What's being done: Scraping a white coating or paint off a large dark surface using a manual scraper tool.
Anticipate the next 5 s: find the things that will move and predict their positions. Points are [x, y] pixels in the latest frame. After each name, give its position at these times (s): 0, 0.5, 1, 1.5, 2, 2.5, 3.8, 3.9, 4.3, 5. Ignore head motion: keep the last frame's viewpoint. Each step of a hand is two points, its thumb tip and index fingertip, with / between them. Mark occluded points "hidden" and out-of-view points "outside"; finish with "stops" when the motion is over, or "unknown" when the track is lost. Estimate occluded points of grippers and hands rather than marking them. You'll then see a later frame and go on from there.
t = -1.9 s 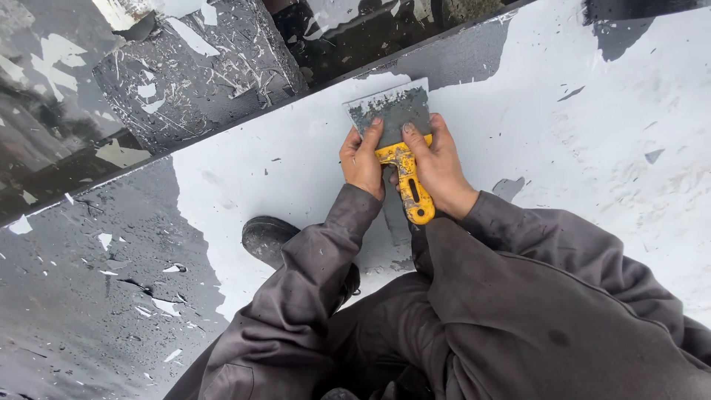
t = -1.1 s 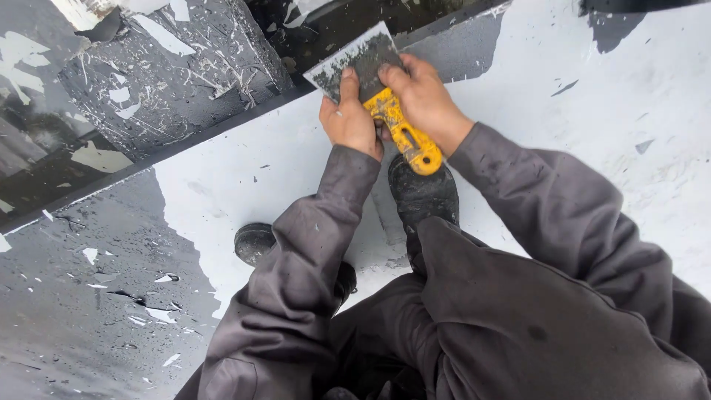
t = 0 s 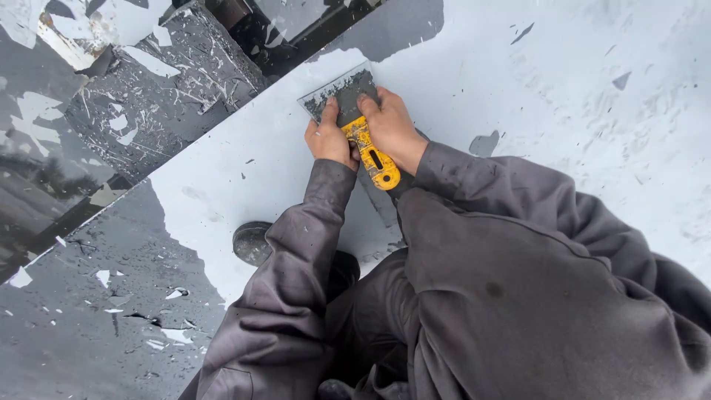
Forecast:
yellow-handled paint scraper: [352, 121] [350, 106] [351, 113] [345, 113] [340, 119] [309, 75] [331, 124] [330, 119] [311, 99] [216, 184]
left hand: [327, 103]/[332, 106] [321, 85]/[327, 87] [332, 96]/[333, 97] [324, 99]/[327, 99] [319, 99]/[325, 99] [293, 73]/[300, 79] [310, 111]/[314, 109] [310, 108]/[313, 109] [291, 91]/[296, 94] [197, 284]/[206, 288]
right hand: [361, 103]/[356, 106] [357, 80]/[351, 83] [356, 83]/[352, 88] [347, 86]/[345, 92] [341, 88]/[342, 89] [311, 52]/[313, 59] [329, 96]/[330, 101] [328, 93]/[328, 98] [309, 75]/[308, 81] [233, 193]/[248, 192]

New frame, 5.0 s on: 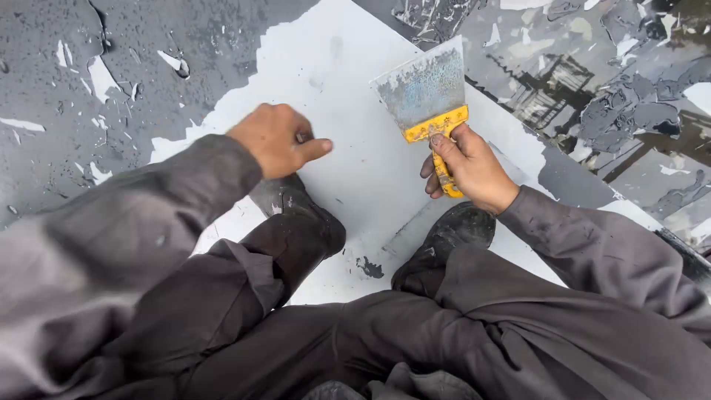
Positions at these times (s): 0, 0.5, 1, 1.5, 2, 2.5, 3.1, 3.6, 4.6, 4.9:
yellow-handled paint scraper: [432, 113] [354, 54] [183, 25] [240, 92] outside [219, 102] [209, 45] outside [196, 54] [206, 46]
left hand: [329, 149]/[306, 151] [184, 181]/[227, 190] [215, 102]/[253, 123] [224, 133]/[248, 136] [178, 148]/[204, 144] [213, 125]/[233, 128] [180, 127]/[203, 124] [189, 110]/[220, 108] [159, 67]/[162, 62] [176, 80]/[186, 75]
right hand: [440, 137]/[433, 144] [356, 58]/[362, 74] [187, 41]/[200, 60] [238, 103]/[246, 118] [164, 3]/[183, 27] [217, 113]/[226, 127] [207, 44]/[223, 65] outside [195, 80]/[207, 84] [205, 73]/[216, 75]

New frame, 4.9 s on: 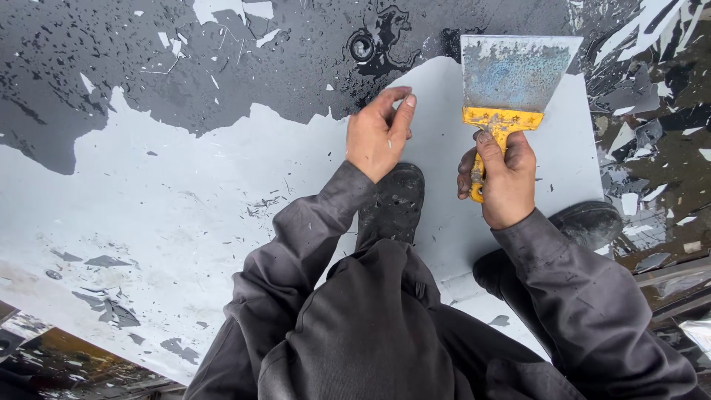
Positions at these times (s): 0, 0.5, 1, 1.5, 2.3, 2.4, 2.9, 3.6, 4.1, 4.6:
yellow-handled paint scraper: [505, 107] [466, 125] [420, 159] [344, 76] [410, 131] [408, 133] [411, 147] [344, 75] [392, 142] [392, 96]
left hand: [413, 100]/[410, 87] [369, 80]/[357, 55] [365, 158]/[368, 160] [322, 87]/[334, 101] [393, 120]/[401, 125] [391, 111]/[400, 118] [385, 132]/[395, 136] [322, 66]/[333, 59] [359, 136]/[372, 142] [379, 83]/[386, 93]
right hand: [484, 134]/[484, 134] [457, 152]/[456, 154] [423, 180]/[419, 187] [351, 101]/[348, 110] [402, 150]/[395, 157] [399, 141]/[393, 149] [411, 167]/[405, 171] [342, 91]/[339, 103] [395, 156]/[386, 162] [388, 109]/[380, 118]

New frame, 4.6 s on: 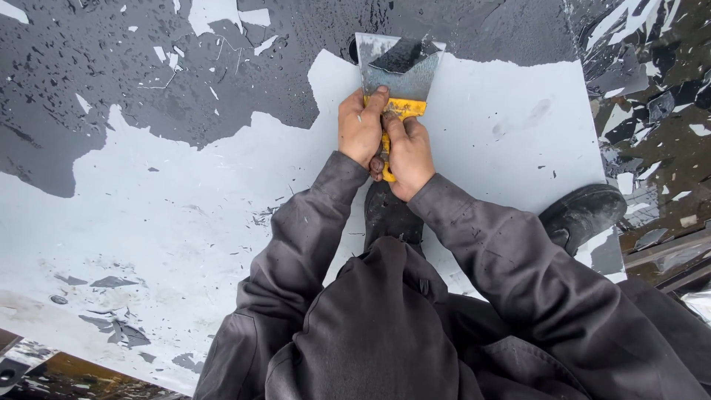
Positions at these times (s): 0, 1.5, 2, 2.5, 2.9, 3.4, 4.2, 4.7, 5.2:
yellow-handled paint scraper: [396, 98] [463, 81] [501, 130] [481, 106] [594, 60] [526, 124] [525, 133] [550, 18] [508, 106]
left hand: [382, 86]/[389, 95] [462, 63]/[455, 81] [503, 116]/[507, 141] [476, 94]/[470, 112] [590, 54]/[578, 79] [525, 101]/[512, 131] [511, 120]/[516, 144] outside/[527, 29] [505, 80]/[504, 98]
right hand: [392, 111]/[385, 121] [462, 86]/[448, 91] [496, 145]/[481, 150] [472, 115]/[459, 126] [588, 79]/[565, 89] [525, 135]/[510, 143] [523, 151]/[505, 158] [551, 36]/[530, 49] [512, 115]/[496, 123]

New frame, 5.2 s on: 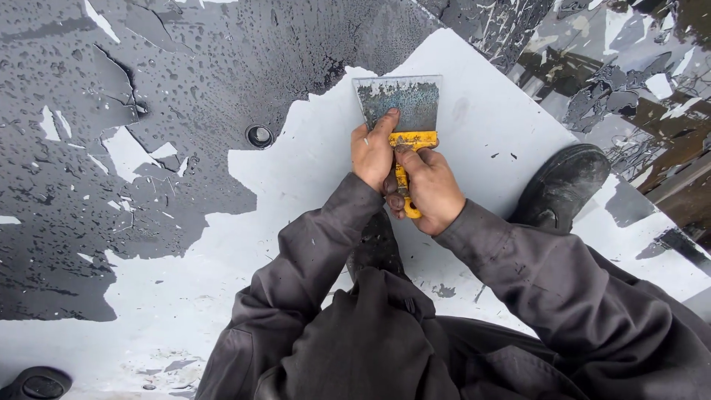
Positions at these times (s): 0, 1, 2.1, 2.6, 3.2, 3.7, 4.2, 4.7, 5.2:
yellow-handled paint scraper: [403, 131] [315, 228] [278, 261] [259, 253] [264, 242] [257, 219] [230, 239] [213, 240] [249, 216]
left hand: [391, 106]/[404, 117] [290, 231]/[331, 232] [256, 261]/[281, 250] [245, 245]/[261, 238] [243, 257]/[265, 239] [221, 262]/[221, 264] [222, 259]/[219, 262] stops
right hand: [403, 145]/[395, 156] [330, 249]/[333, 252] [281, 278]/[288, 280] [256, 280]/[261, 287] [273, 270]/[279, 265] [262, 239]/[264, 229] [246, 258]/[252, 251] [232, 256]/[243, 250] [258, 239]/[268, 234]

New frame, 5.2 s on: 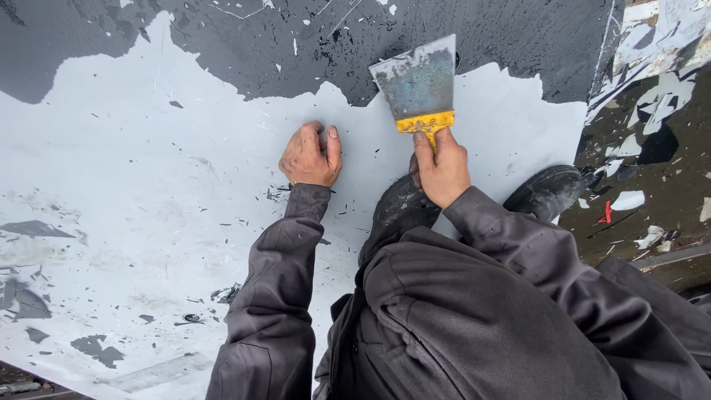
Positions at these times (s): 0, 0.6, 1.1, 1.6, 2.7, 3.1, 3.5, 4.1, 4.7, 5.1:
yellow-handled paint scraper: [423, 112] [446, 124] [475, 27] [488, 72] [472, 117] [415, 11] [448, 149] [423, 130] [424, 112] [363, 59]
left hand: [333, 126]/[321, 129] [336, 125]/[324, 130] [335, 126]/[324, 131] [346, 158]/[335, 166] [332, 127]/[326, 133] [334, 126]/[326, 133] [333, 129]/[326, 133] [330, 130]/[326, 132] [326, 132]/[322, 136] [322, 135]/[319, 138]
right hand: [412, 138]/[416, 141] [442, 140]/[436, 153] [461, 45]/[451, 60] [460, 115]/[460, 112] [479, 140]/[470, 151] [420, 40]/[414, 57] [460, 158]/[457, 172] [436, 136]/[438, 153] [437, 119]/[445, 132] [363, 83]/[357, 103]

